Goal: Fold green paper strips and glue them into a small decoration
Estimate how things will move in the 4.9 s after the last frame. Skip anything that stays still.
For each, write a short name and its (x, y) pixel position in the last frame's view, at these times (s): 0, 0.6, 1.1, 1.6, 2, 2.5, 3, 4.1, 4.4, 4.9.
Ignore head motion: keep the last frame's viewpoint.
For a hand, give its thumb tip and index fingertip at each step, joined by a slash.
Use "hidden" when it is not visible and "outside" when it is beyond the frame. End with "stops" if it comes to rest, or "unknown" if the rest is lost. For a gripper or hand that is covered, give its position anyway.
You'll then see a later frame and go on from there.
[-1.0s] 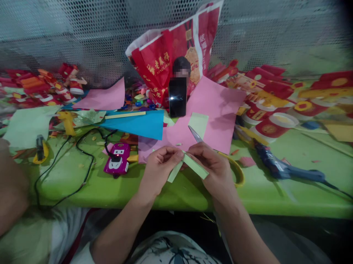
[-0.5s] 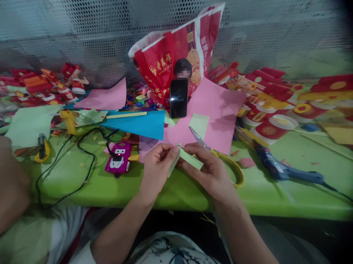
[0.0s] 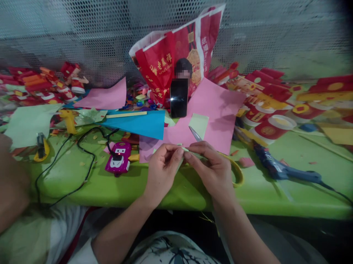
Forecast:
folded light green paper strips: (184, 150) (184, 150) (183, 162) (187, 163) (189, 165) (187, 162) (182, 156) (193, 150) (187, 143) (185, 145)
left hand: (184, 148)/(183, 151) (184, 148)/(185, 149) (187, 153)/(184, 156) (186, 154)/(185, 153) (187, 168)/(190, 159) (186, 157)/(182, 152) (186, 164)/(181, 146) (206, 153)/(199, 149) (195, 146)/(187, 151) (187, 151)/(187, 148)
right hand: (185, 153)/(185, 152) (186, 153)/(182, 153) (185, 154)/(183, 156) (186, 153)/(189, 150) (189, 153)/(191, 151) (188, 153)/(189, 151) (183, 157)/(180, 155) (201, 147)/(201, 146) (192, 148)/(193, 144) (187, 151)/(189, 148)

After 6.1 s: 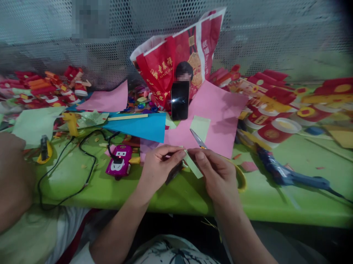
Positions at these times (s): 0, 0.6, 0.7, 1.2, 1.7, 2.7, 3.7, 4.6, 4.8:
folded light green paper strips: (189, 160) (187, 153) (187, 153) (186, 153) (187, 151) (188, 154) (188, 160) stops
left hand: (187, 151)/(187, 150) (188, 152)/(189, 149) (188, 152)/(189, 149) (186, 151)/(187, 148) (186, 151)/(188, 147) (186, 155)/(192, 152) (192, 159)/(187, 150) stops
right hand: (192, 154)/(188, 151) (186, 157)/(189, 151) (186, 157)/(189, 150) (185, 157)/(187, 149) (185, 156)/(188, 149) (188, 156)/(188, 153) (193, 155)/(194, 154) (191, 157)/(192, 155) (191, 158)/(191, 156)

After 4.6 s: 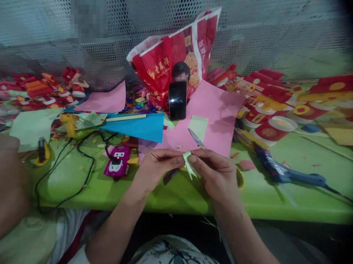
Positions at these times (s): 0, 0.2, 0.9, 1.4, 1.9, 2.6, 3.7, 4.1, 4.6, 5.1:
folded light green paper strips: (187, 159) (187, 159) (184, 155) (186, 155) (189, 155) (191, 156) (183, 156) (185, 160) (182, 162) (181, 165)
left hand: (188, 159)/(185, 154) (189, 161)/(185, 155) (187, 155)/(183, 151) (184, 154)/(185, 151) (189, 157)/(188, 155) (193, 161)/(192, 153) (186, 156)/(187, 156) (189, 157)/(190, 157) (185, 160)/(185, 160) (186, 161)/(186, 162)
right hand: (188, 157)/(190, 155) (188, 158)/(188, 156) (188, 158)/(186, 153) (186, 156)/(186, 153) (189, 155)/(189, 153) (191, 152)/(191, 154) (186, 155)/(185, 152) (188, 154)/(187, 153) (185, 158)/(185, 159) (184, 157)/(184, 160)

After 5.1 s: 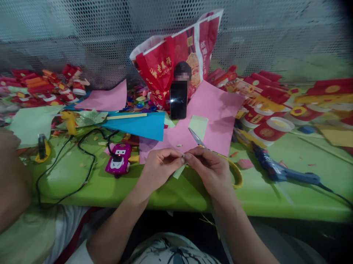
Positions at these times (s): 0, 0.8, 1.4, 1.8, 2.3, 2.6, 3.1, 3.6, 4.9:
folded light green paper strips: (182, 163) (186, 160) (188, 159) (189, 154) (185, 150) stops
left hand: (187, 159)/(187, 160) (190, 162)/(190, 157) (185, 161)/(188, 159) (187, 158)/(181, 155) (184, 157)/(177, 150) (183, 153)/(183, 147) (184, 150)/(184, 152) (185, 146)/(182, 149) (182, 153)/(185, 150)
right hand: (185, 155)/(185, 158) (189, 152)/(188, 153) (188, 152)/(187, 153) (188, 154)/(186, 156) (184, 156)/(183, 153) (184, 156)/(182, 154) (185, 155)/(189, 141) (186, 152)/(187, 145) (181, 155)/(183, 155)

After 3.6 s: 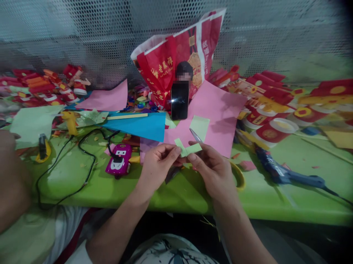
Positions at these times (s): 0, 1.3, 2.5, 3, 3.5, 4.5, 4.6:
folded light green paper strips: (185, 150) (186, 152) (186, 151) (184, 152) (180, 150) (176, 147) (178, 147)
left hand: (186, 147)/(183, 150) (182, 154)/(186, 151) (186, 156)/(185, 151) (185, 151)/(183, 154) (184, 148)/(177, 156) (182, 148)/(179, 151) (182, 148)/(180, 151)
right hand: (187, 154)/(187, 146) (182, 157)/(184, 156) (185, 156)/(185, 157) (185, 155)/(184, 155) (187, 158)/(180, 151) (189, 158)/(186, 147) (188, 157)/(186, 147)

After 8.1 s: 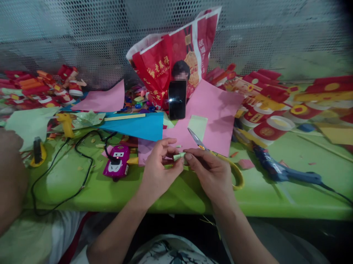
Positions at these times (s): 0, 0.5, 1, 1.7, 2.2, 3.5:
folded light green paper strips: (180, 155) (182, 155) (183, 155) (187, 158) (188, 157) (185, 156)
left hand: (182, 160)/(175, 142) (183, 158)/(185, 153) (184, 159)/(182, 146) (191, 157)/(185, 153) (192, 160)/(184, 154) (187, 157)/(184, 155)

